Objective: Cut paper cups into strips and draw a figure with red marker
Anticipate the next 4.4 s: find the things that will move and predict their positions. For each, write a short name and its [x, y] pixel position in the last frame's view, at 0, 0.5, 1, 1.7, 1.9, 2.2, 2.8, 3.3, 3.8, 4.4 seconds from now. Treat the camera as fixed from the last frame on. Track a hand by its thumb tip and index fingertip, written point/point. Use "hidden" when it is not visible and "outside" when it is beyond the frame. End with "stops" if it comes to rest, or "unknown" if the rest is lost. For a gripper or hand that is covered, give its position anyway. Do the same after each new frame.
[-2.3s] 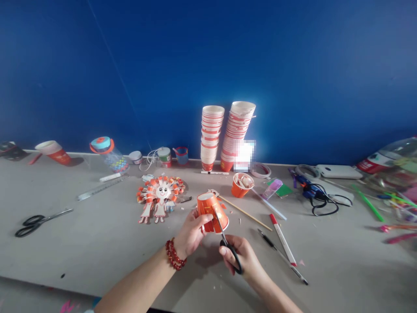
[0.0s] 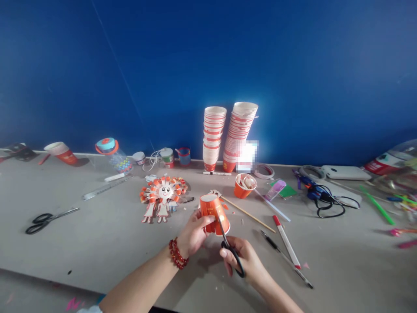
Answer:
orange paper cup with slits: [214, 214] [203, 204] [206, 206] [213, 204] [215, 203] [216, 201] [208, 209] [208, 213] [208, 211] [222, 200]
black-handled scissors: [226, 242] [226, 247] [228, 245] [228, 240] [228, 240] [228, 239] [223, 247] [223, 250] [224, 248] [231, 238]
left hand: [215, 216]/[217, 213] [198, 206]/[197, 205] [204, 210]/[205, 204] [207, 208]/[212, 203] [210, 210]/[212, 203] [205, 206]/[203, 195] [200, 202]/[199, 189] [202, 202]/[201, 194] [206, 205]/[201, 188] [221, 225]/[221, 237]
right hand: [219, 251]/[227, 258] [224, 255]/[226, 266] [225, 253]/[222, 261] [219, 251]/[227, 254] [216, 250]/[228, 253] [215, 246]/[233, 251] [210, 256]/[228, 258] [219, 260]/[223, 265] [219, 256]/[224, 263] [223, 245]/[227, 248]

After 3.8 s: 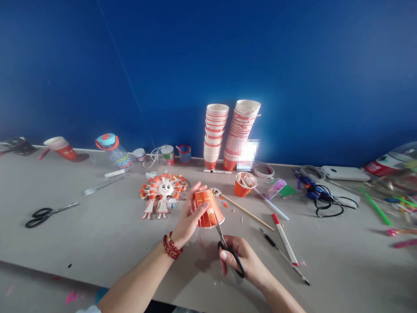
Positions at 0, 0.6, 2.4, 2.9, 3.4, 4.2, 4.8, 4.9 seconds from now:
orange paper cup with slits: [208, 208] [222, 198] [211, 195] stops
black-handled scissors: [224, 244] [230, 235] [223, 229] stops
left hand: [207, 202]/[202, 186] [222, 222]/[221, 234] [211, 206]/[211, 203] unknown
right hand: [219, 252]/[223, 259] [223, 242]/[227, 245] [213, 237]/[225, 239] [221, 235]/[219, 242] stops

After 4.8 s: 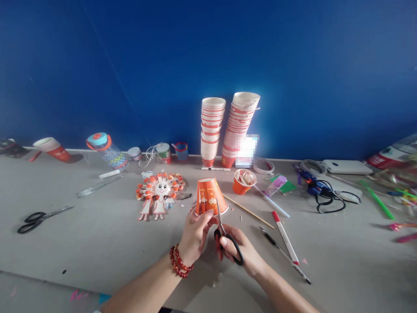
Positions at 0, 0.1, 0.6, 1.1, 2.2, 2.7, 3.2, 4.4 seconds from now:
orange paper cup with slits: [210, 197] [211, 197] [210, 197] [209, 197] [209, 197] [213, 200] [215, 201] [219, 204]
left hand: [213, 209]/[215, 208] [213, 209]/[214, 207] [213, 210]/[214, 206] [213, 209]/[213, 208] [213, 210]/[212, 206] [215, 212]/[216, 207] [217, 213]/[217, 209] [221, 218]/[223, 211]

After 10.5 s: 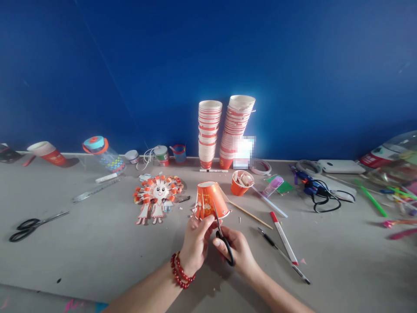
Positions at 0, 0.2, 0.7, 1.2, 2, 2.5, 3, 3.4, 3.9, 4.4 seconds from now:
orange paper cup with slits: [211, 201] [211, 201] [213, 202] [213, 203] [218, 206] [218, 206] [212, 206] [218, 209] [202, 196] [202, 197]
black-handled scissors: [221, 234] [221, 234] [222, 232] [222, 233] [225, 230] [227, 229] [243, 221] [252, 224] [228, 229] [220, 238]
left hand: [214, 216]/[216, 215] [214, 215]/[215, 215] [215, 216]/[216, 218] [216, 217]/[217, 217] [221, 221]/[222, 216] [221, 222]/[221, 215] [211, 216]/[216, 211] [215, 219]/[223, 210] [205, 209]/[204, 206] [207, 209]/[205, 207]
right hand: [214, 239]/[221, 247] [213, 239]/[222, 247] [213, 239]/[219, 245] [215, 237]/[217, 246] [219, 234]/[220, 245] [220, 231]/[222, 244] [230, 225]/[228, 229] [230, 227]/[234, 224] [220, 234]/[224, 239] [213, 245]/[216, 247]

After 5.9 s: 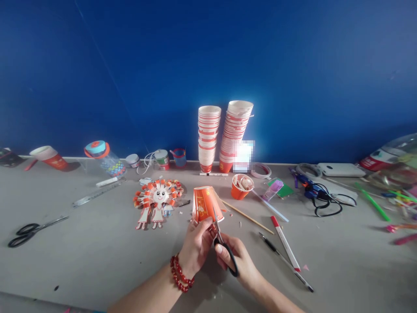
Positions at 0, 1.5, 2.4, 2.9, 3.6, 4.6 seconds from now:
orange paper cup with slits: [207, 204] [209, 205] [208, 205] [210, 206] [212, 208] [214, 210]
left hand: [212, 216]/[214, 220] [214, 217]/[216, 221] [213, 218]/[215, 223] [216, 220]/[217, 224] [217, 222]/[219, 221] [222, 227]/[222, 221]

